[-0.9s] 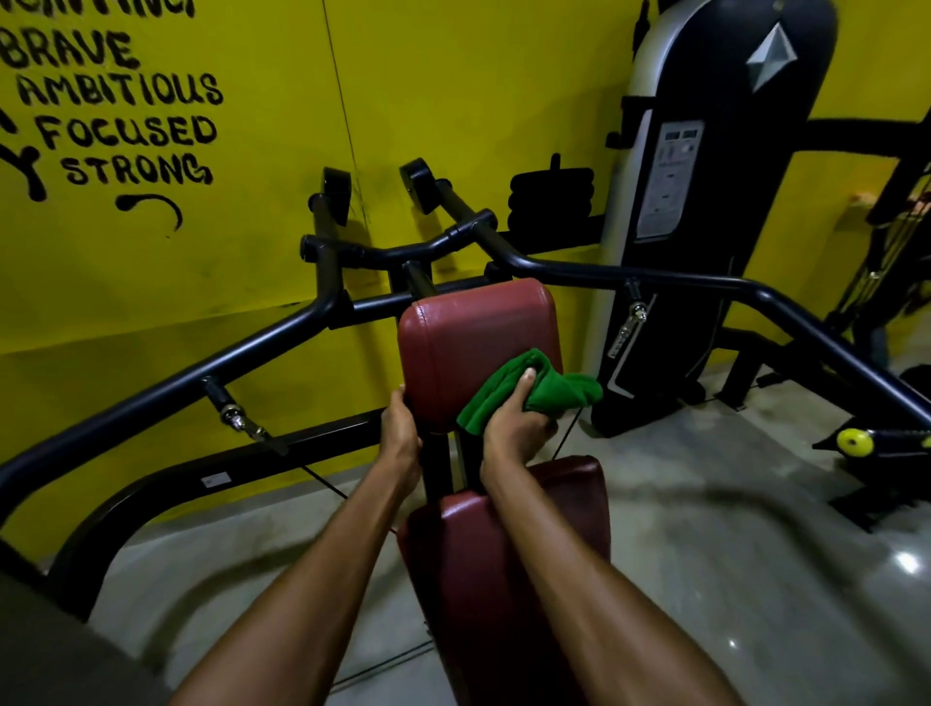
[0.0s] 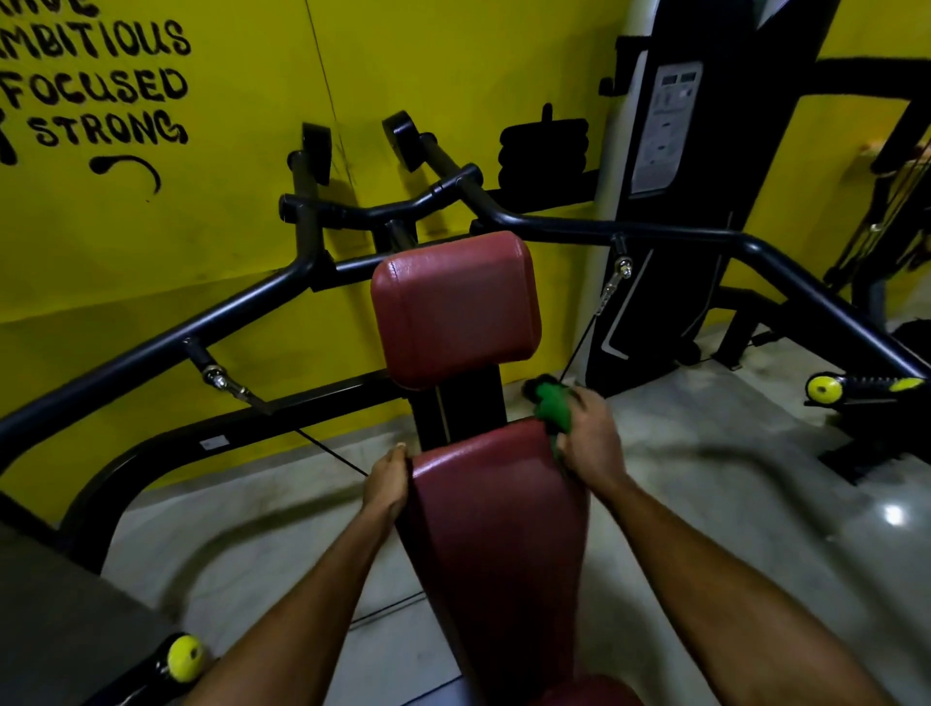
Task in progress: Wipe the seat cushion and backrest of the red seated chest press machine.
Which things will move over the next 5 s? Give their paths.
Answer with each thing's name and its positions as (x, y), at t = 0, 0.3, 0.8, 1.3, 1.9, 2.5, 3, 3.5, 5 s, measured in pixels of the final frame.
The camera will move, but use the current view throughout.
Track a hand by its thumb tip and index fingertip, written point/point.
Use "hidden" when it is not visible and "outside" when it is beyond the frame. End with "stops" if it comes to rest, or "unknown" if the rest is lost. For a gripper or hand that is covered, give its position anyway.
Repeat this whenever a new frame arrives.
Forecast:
green cleaning cloth: (550, 403) (502, 430) (375, 485) (457, 589) outside hidden hidden hidden hidden
left hand: (400, 443)/(418, 464) (391, 442)/(419, 468) (333, 459)/(370, 471) (412, 556)/(412, 562) outside unknown
right hand: (561, 441)/(563, 400) (505, 470)/(506, 425) (368, 517)/(369, 499) (447, 523)/(435, 540) outside unknown

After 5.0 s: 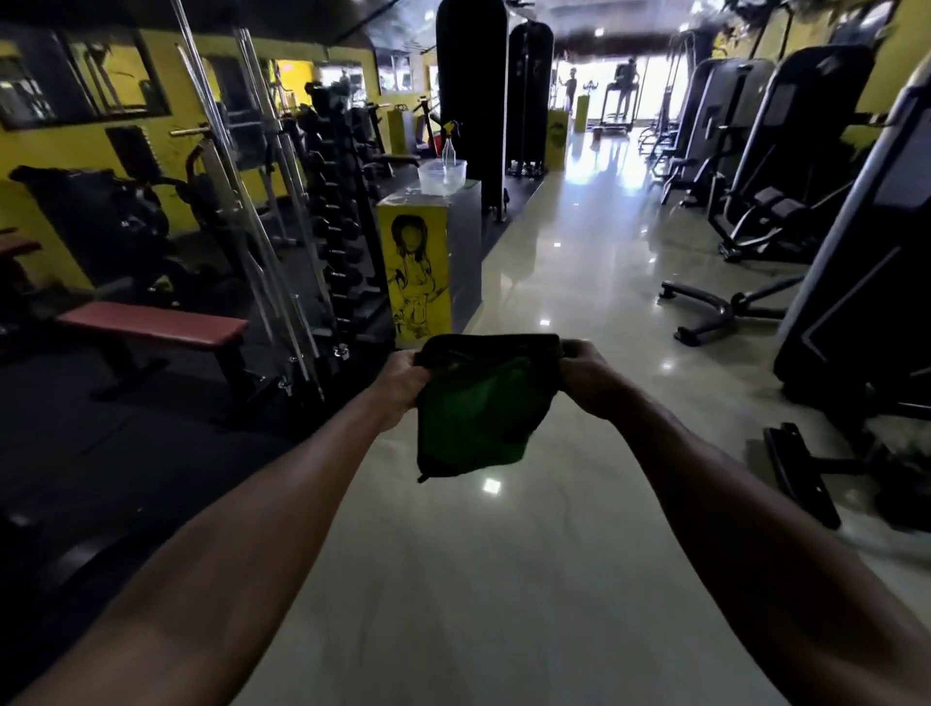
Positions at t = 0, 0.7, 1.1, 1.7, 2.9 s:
green cleaning cloth: (483, 400) (480, 243) (482, 205) (472, 167) (441, 174)
left hand: (458, 365)/(455, 364) (464, 226)/(459, 212) (468, 192)/(470, 177) (460, 152)/(455, 159) (432, 169)/(427, 168)
right hand: (543, 372)/(533, 362) (502, 221)/(517, 212) (503, 200)/(499, 193) (479, 142)/(481, 157) (448, 168)/(443, 168)

